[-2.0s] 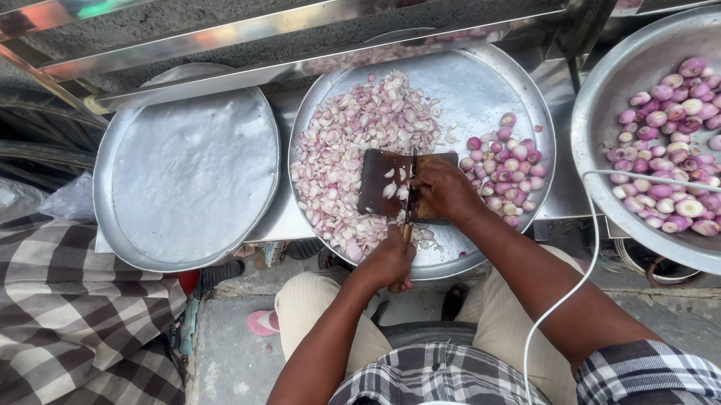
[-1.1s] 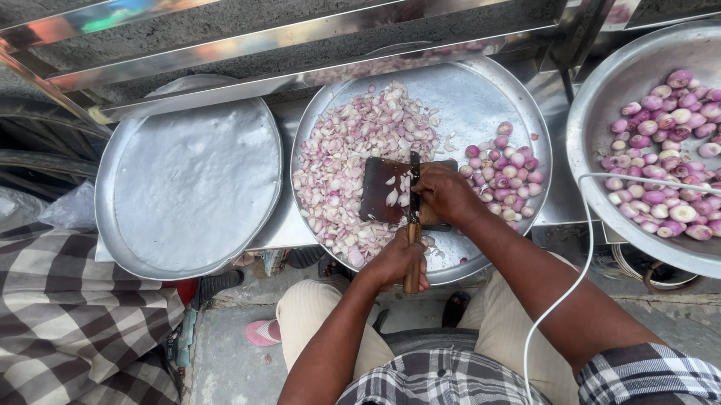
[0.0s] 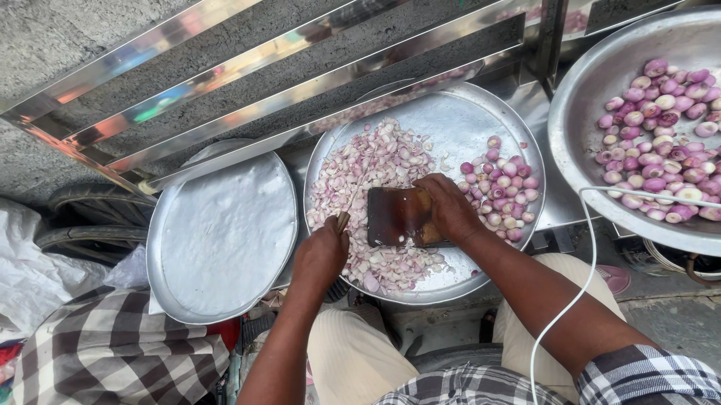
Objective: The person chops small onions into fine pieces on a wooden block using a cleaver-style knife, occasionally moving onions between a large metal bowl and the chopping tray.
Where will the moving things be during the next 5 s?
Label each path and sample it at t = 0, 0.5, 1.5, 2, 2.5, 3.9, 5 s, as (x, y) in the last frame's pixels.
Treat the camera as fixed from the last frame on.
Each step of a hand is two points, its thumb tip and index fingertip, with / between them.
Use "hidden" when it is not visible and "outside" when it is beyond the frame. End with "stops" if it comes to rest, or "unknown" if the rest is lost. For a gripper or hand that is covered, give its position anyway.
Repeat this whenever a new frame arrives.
knife with wooden handle: (348, 207) (375, 238) (383, 260) (389, 251) (405, 233) stops
small peeled onion: hidden hidden (445, 208) (408, 218) stops
left hand: (345, 234)/(335, 228) (377, 271)/(366, 267) (381, 296)/(375, 287) (396, 283)/(392, 282) (415, 265)/(404, 265) (414, 277)/(404, 270) (414, 271)/(403, 266)
right hand: (438, 200)/(417, 184) (468, 201)/(462, 189) (446, 216)/(441, 198) (412, 226)/(408, 215) (410, 223)/(408, 215) (414, 223)/(409, 219) (414, 225)/(411, 222)

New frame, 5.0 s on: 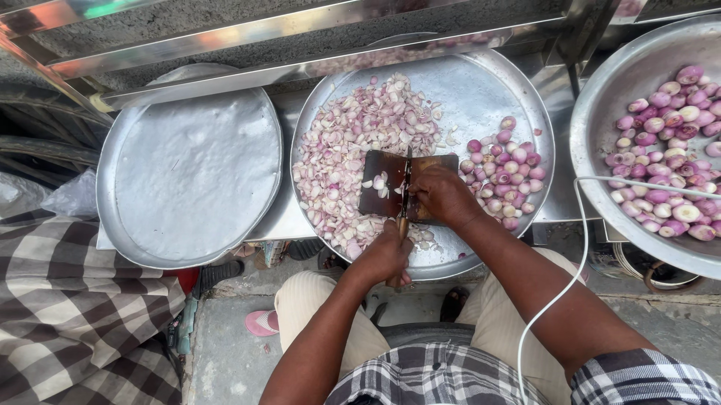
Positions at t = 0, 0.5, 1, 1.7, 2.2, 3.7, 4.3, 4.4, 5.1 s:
knife with wooden handle: (404, 204) (409, 207) (385, 200) (363, 202) (354, 197) (399, 199) (401, 207) stops
small peeled onion: hidden hidden hidden hidden (461, 149) (406, 187) stops
left hand: (412, 242)/(398, 235) (415, 245)/(403, 237) (386, 238)/(377, 231) (370, 236)/(357, 233) (353, 235)/(344, 229) (409, 232)/(399, 233) (408, 241)/(394, 232) (410, 244)/(397, 237) (413, 238)/(404, 236)
right hand: (416, 193)/(415, 189) (417, 195)/(414, 191) (415, 188)/(412, 182) (473, 163)/(461, 157) (458, 156)/(455, 143) (409, 188)/(406, 180) (414, 186)/(409, 181) stops

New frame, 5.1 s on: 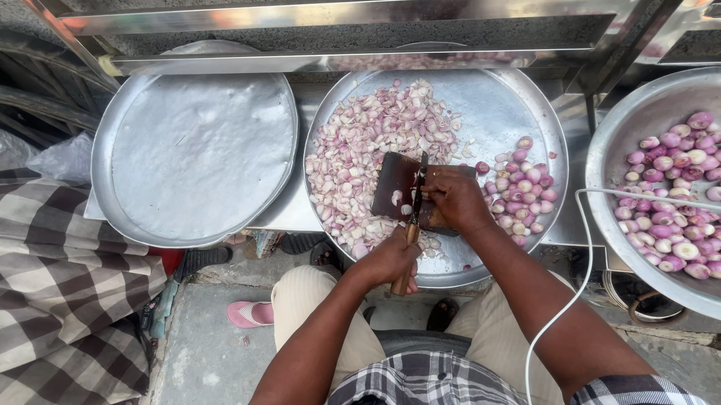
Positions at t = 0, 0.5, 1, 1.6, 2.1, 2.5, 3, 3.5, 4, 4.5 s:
knife with wooden handle: (416, 210) (397, 209) (408, 210) (413, 213) (417, 215) (417, 213) (416, 218) (405, 208) (403, 205) (412, 213)
left hand: (421, 247)/(411, 244) (406, 241)/(393, 239) (412, 243)/(397, 241) (414, 248)/(399, 243) (420, 252)/(405, 245) (422, 253)/(406, 244) (427, 252)/(415, 249) (407, 246)/(392, 237) (407, 241)/(394, 239) (406, 248)/(392, 236)
right hand: (428, 192)/(424, 186) (424, 197)/(421, 184) (424, 195)/(418, 186) (429, 195)/(426, 189) (429, 193)/(426, 190) (430, 194)/(426, 189) (431, 196)/(427, 190) (430, 192)/(422, 185) (435, 191)/(423, 180) (453, 180)/(441, 165)

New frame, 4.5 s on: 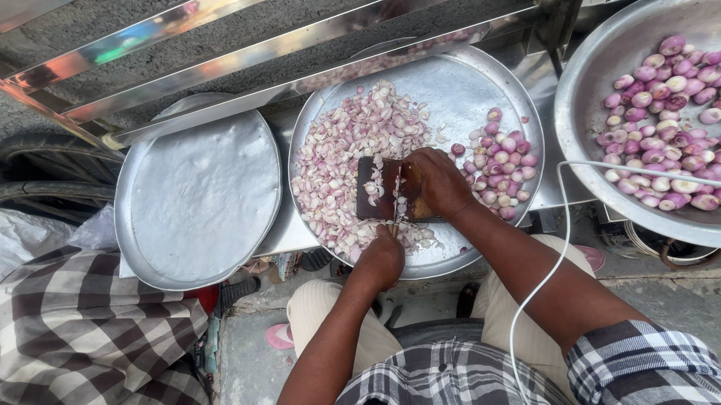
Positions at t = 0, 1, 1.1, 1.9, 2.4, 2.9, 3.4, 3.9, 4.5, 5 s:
knife with wooden handle: (395, 211) (335, 167) (344, 174) (377, 245) (377, 248) (372, 239) (376, 220) (393, 207) stops
small peeled onion: hidden hidden hidden hidden hidden (461, 200) (402, 193) (398, 195) stops
left hand: (395, 245)/(382, 237) (332, 204)/(318, 200) (343, 218)/(329, 213) (370, 286)/(361, 279) (380, 286)/(371, 282) (373, 272)/(365, 271) (382, 249)/(374, 251) (405, 239)/(398, 242) (402, 249)/(391, 247) (405, 248)/(396, 243)
right hand: (425, 173)/(410, 161) (431, 166)/(415, 150) (430, 167)/(415, 151) (506, 160)/(502, 153) (469, 231)/(470, 213) (459, 211)/(458, 192) (406, 196)/(402, 185) (400, 197)/(399, 189) stops

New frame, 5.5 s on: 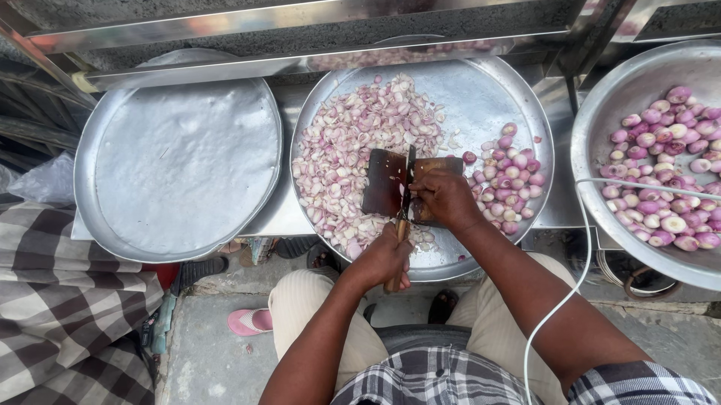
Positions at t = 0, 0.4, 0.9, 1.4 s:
knife with wooden handle: (406, 204) (389, 198) (404, 201) (412, 203)
left hand: (413, 244)/(403, 239) (400, 239)/(389, 236) (408, 242)/(394, 239) (416, 243)/(401, 235)

